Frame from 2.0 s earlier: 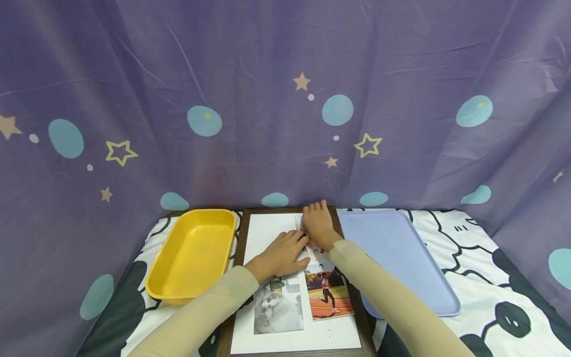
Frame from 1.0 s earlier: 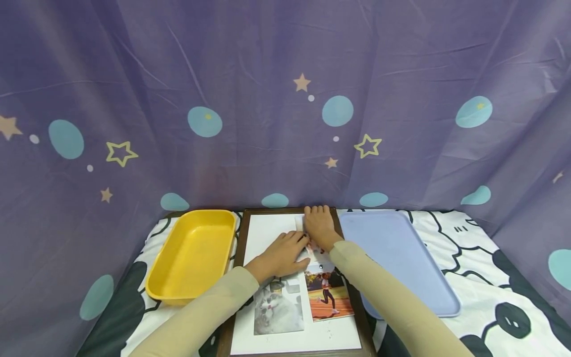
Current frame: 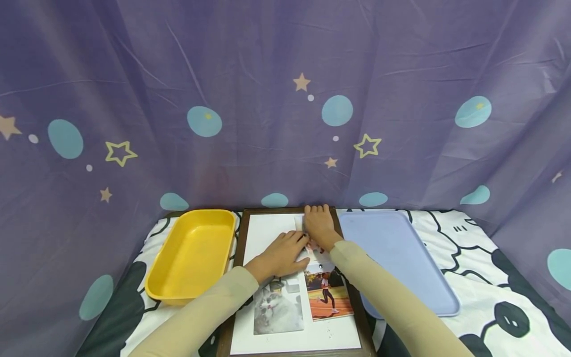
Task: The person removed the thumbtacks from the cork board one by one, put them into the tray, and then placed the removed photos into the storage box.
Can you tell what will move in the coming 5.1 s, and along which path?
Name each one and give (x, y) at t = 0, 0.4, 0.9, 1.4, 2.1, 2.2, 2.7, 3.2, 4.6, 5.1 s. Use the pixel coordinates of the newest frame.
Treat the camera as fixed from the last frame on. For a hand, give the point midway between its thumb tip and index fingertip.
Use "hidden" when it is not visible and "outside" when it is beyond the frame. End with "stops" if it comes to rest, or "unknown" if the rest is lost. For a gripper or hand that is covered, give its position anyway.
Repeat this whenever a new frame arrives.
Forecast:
right hand: (302, 217) (302, 219) (302, 219) (303, 218) (301, 226) (303, 229) (304, 220) (310, 212) (359, 214) (368, 228)

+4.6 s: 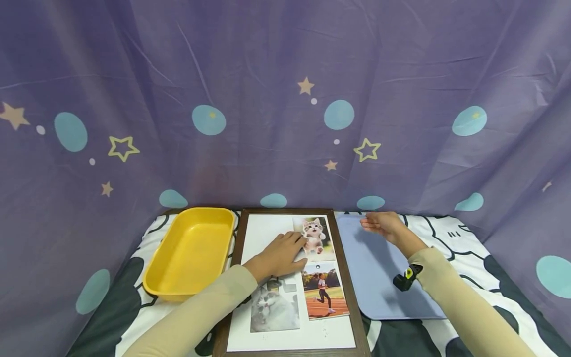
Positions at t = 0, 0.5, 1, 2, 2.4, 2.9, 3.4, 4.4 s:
right hand: (357, 216) (365, 231) (358, 230) (354, 230) (355, 228) (357, 223) (339, 215) (322, 214)

